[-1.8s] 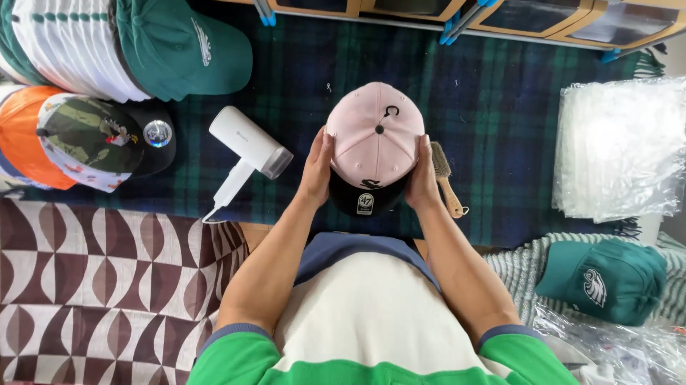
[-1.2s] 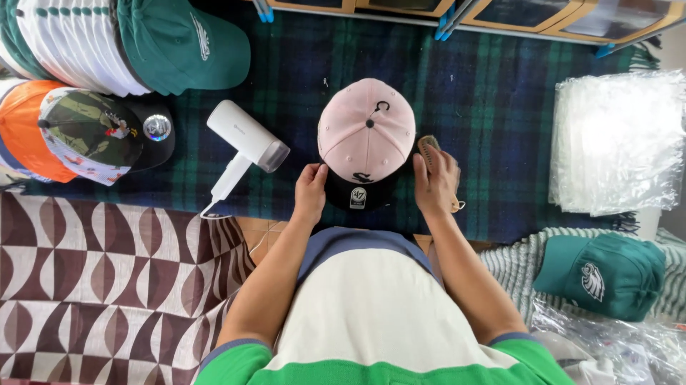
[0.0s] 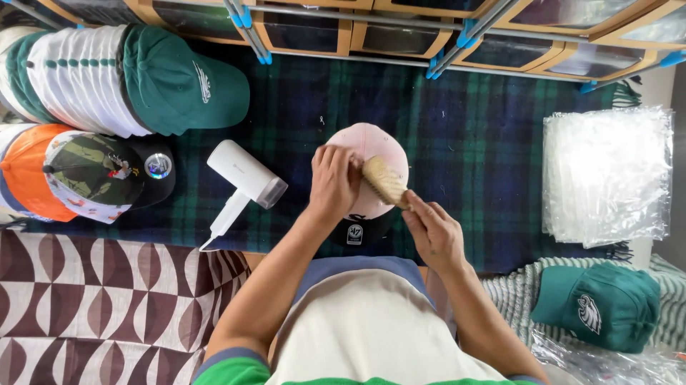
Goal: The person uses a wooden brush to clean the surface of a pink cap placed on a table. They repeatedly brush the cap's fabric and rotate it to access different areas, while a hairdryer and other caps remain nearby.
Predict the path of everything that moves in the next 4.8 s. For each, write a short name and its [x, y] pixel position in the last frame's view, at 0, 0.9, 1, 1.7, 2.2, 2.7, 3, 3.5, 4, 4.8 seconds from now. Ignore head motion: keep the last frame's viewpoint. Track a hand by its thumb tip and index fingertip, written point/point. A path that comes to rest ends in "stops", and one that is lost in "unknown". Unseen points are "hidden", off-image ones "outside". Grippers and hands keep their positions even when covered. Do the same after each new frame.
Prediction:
wooden brush: [389, 185] [400, 133] [406, 150] [417, 190] [402, 146] [364, 159] [398, 143] [402, 116] [418, 157] [377, 173]
left hand: [356, 164]/[355, 159] [359, 168]/[348, 163] [353, 164]/[344, 159] [345, 154]/[350, 134] [344, 156]/[347, 132] [340, 155]/[342, 129] stops
right hand: [407, 212]/[409, 192] [417, 147]/[410, 149] [416, 162]/[412, 162] [422, 209]/[422, 201] [424, 154]/[420, 153] [388, 191]/[388, 173] [411, 149]/[415, 166] [422, 133]/[417, 129] [433, 175]/[428, 169] [392, 207]/[393, 186]

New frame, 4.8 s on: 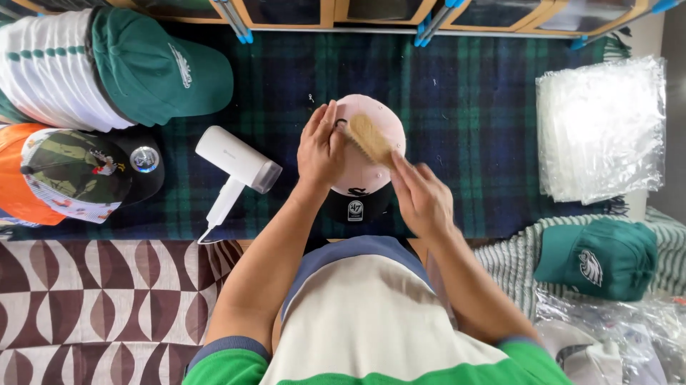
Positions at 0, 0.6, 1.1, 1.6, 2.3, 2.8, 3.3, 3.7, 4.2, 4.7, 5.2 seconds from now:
wooden brush: [374, 143] [414, 161] [416, 162] [361, 218] [372, 211] [360, 197] [434, 156] [428, 179] [421, 167] [383, 140] [418, 151]
left hand: [338, 129]/[331, 103] [332, 129]/[335, 110] [334, 132]/[335, 119] [336, 127]/[335, 105] stops
right hand: [392, 176]/[392, 154] [418, 185]/[400, 183] [417, 192]/[413, 190] [382, 230]/[383, 216] [396, 214]/[397, 206] [381, 214]/[385, 196] [436, 189]/[436, 181] [438, 199]/[443, 190] [417, 199]/[410, 200] [401, 167]/[401, 151] [429, 172]/[426, 164]

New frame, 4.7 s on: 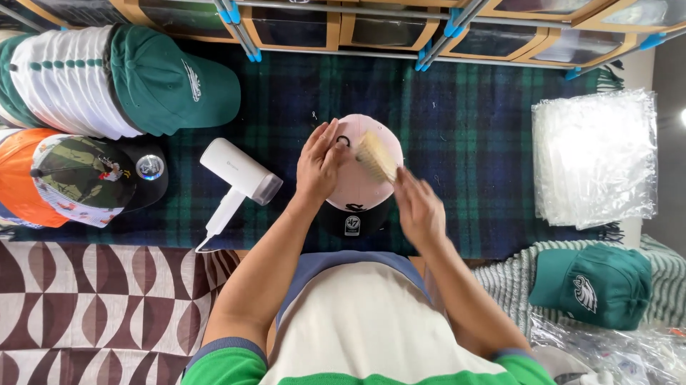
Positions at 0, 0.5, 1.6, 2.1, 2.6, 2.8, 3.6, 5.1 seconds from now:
wooden brush: [381, 160] [414, 172] [382, 111] [411, 142] [417, 162] [412, 177] [391, 123] [409, 149]
right hand: [397, 187]/[397, 172] [425, 193]/[422, 185] [410, 128]/[405, 124] [431, 166]/[427, 155] [424, 184]/[422, 177] [421, 199]/[419, 190] [413, 154]/[412, 140] [422, 169]/[418, 165]

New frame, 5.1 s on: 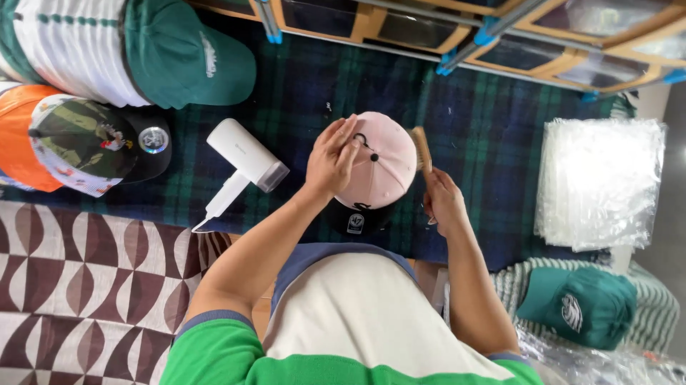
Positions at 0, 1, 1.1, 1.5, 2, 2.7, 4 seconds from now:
wooden brush: [422, 152] [415, 186] [420, 190] [425, 185] [362, 138] [379, 108] [308, 166]
left hand: [353, 144]/[354, 120] [356, 143]/[356, 115] [357, 142]/[358, 115] [349, 141]/[354, 129] [355, 167]/[356, 154] [363, 122]/[358, 109] [304, 183]/[299, 172]
right hand: [433, 174]/[429, 169] [417, 215]/[406, 210] [422, 216]/[410, 213] [427, 208]/[427, 210] [369, 194]/[372, 173] [374, 176]/[375, 169] [388, 138]/[397, 113]

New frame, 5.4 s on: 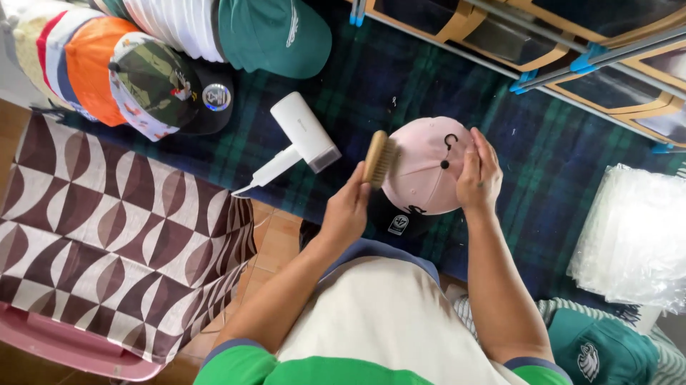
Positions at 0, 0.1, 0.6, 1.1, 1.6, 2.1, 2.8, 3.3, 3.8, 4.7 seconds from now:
wooden brush: [377, 161] [373, 163] [363, 152] [424, 130] [421, 109] [414, 105] [377, 143] [368, 156] [370, 166] [413, 121]
left hand: [366, 184]/[361, 160] [367, 182]/[361, 167] [354, 166]/[352, 155] [394, 156]/[404, 127] [402, 120]/[403, 105] [396, 108]/[395, 108] [368, 161]/[364, 142] [357, 171]/[354, 159] [367, 183]/[366, 174] [393, 137]/[393, 118]

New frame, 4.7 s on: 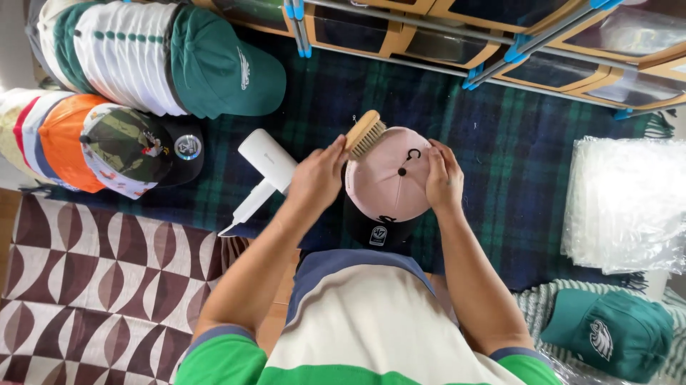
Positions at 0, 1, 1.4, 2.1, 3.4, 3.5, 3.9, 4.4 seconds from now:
wooden brush: [362, 137] [338, 188] [332, 204] [363, 221] [416, 244] [436, 251] [442, 230] [453, 222]
left hand: [346, 155]/[343, 137] [332, 212]/[324, 190] [333, 221]/[337, 221] [350, 212]/[351, 208] [332, 201]/[347, 207] [339, 207]/[346, 210] stops
right hand: [434, 149]/[429, 141] [436, 151]/[429, 142] [394, 215]/[396, 213] [380, 246]/[382, 235] [430, 266]/[435, 258] [448, 275]/[452, 266] [457, 250]/[459, 241] [470, 238]/[473, 232]

